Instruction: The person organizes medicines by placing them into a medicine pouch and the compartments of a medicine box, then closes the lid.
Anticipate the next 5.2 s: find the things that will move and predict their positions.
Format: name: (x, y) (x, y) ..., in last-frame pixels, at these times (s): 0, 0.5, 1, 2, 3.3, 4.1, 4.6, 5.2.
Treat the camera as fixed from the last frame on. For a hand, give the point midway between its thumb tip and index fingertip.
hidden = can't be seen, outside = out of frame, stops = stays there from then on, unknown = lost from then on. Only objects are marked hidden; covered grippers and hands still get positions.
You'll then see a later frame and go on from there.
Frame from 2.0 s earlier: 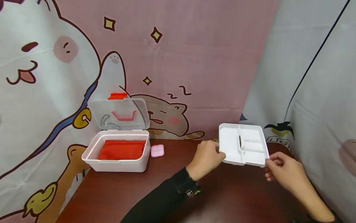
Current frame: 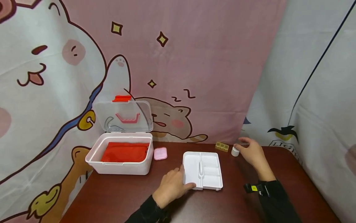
small white pill bottle: (235, 151) (236, 150) (230, 146) (210, 158) stops
right hand: (239, 143) (240, 149) (234, 147) (213, 158) (229, 145) (227, 148) (227, 150) (222, 146)

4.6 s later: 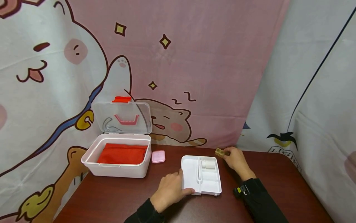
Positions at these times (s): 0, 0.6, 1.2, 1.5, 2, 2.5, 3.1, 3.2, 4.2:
yellow pill case: (221, 153) (217, 151) (213, 173) (212, 181) (211, 184) stops
left hand: (190, 184) (190, 183) (189, 182) (189, 182) (189, 182) (189, 182) (189, 182) (189, 182) (181, 158)
right hand: (226, 155) (221, 150) (216, 175) (215, 183) (214, 186) (213, 181) (218, 166) stops

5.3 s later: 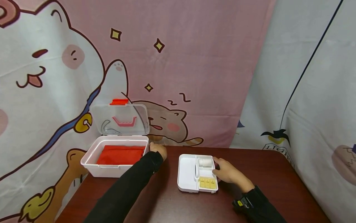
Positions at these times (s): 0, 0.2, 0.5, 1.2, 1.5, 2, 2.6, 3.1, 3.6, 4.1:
white compartment tray: (197, 173) (197, 173) (197, 173) (197, 173) (197, 173) (197, 173) (197, 173) (198, 173) (197, 171) (184, 158)
small white pill bottle: (205, 163) (205, 163) (205, 163) (205, 163) (205, 163) (205, 163) (205, 163) (205, 162) (204, 160) (194, 149)
yellow pill case: (207, 183) (207, 183) (207, 183) (207, 183) (207, 183) (207, 183) (207, 183) (207, 182) (207, 180) (194, 169)
pink square pill case: hidden hidden (168, 154) (188, 160) (189, 166) (188, 168) (186, 168) (186, 168) (186, 167) (172, 153)
left hand: (164, 156) (163, 158) (167, 158) (188, 163) (190, 168) (189, 172) (181, 162) (180, 178) (179, 176) (165, 161)
right hand: (215, 166) (215, 166) (215, 165) (215, 165) (215, 165) (215, 165) (216, 165) (216, 167) (214, 165) (203, 153)

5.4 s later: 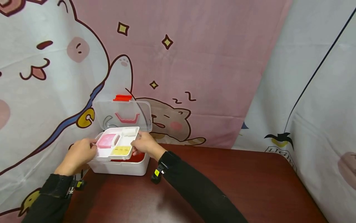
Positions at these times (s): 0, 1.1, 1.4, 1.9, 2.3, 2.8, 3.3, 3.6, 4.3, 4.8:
white compartment tray: (117, 143) (109, 144) stops
small white pill bottle: (130, 133) (122, 134) stops
yellow pill case: (121, 151) (113, 151) stops
pink square pill case: (107, 141) (99, 141) stops
left hand: (95, 145) (87, 147) stops
right hand: (134, 138) (125, 140) (125, 139) (126, 139) (125, 139) stops

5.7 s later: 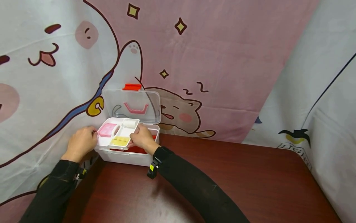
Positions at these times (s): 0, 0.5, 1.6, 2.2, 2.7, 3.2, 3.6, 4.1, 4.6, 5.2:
white compartment tray: (118, 133) (118, 136) (120, 138) (123, 140) (145, 148) (177, 154) (199, 153) (203, 151) stops
small white pill bottle: (130, 124) (131, 127) (130, 129) (137, 130) (157, 137) (187, 142) (207, 142) (211, 141) (211, 141) hidden
yellow pill case: (120, 141) (121, 144) (121, 146) (129, 149) (154, 157) (190, 164) (213, 164) (221, 159) stops
pink square pill case: (107, 129) (108, 133) (108, 134) (115, 137) (136, 146) (167, 151) (188, 148) (194, 145) stops
white medicine box with clear lid and red latch: (128, 146) (128, 146) (129, 145) (133, 146) (156, 154) (189, 159) (209, 159) (214, 158) (214, 158) (213, 155)
left hand: (96, 134) (98, 138) (112, 115) (116, 115) (132, 123) (159, 126) (180, 124) (183, 124) (180, 128) (181, 136)
right hand: (132, 131) (132, 135) (160, 123) (168, 125) (189, 128) (220, 134) (242, 137) (249, 133) (253, 132) (247, 141)

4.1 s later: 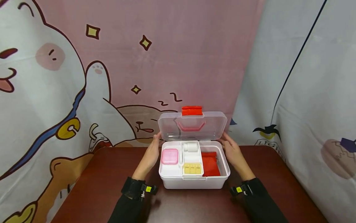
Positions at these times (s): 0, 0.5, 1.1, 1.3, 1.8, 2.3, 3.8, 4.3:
left hand: (161, 133) (158, 138) (160, 146) (161, 146) (167, 151) (170, 151) (190, 166) unknown
right hand: (225, 135) (228, 134) (224, 143) (223, 142) (219, 146) (217, 145) (199, 164) unknown

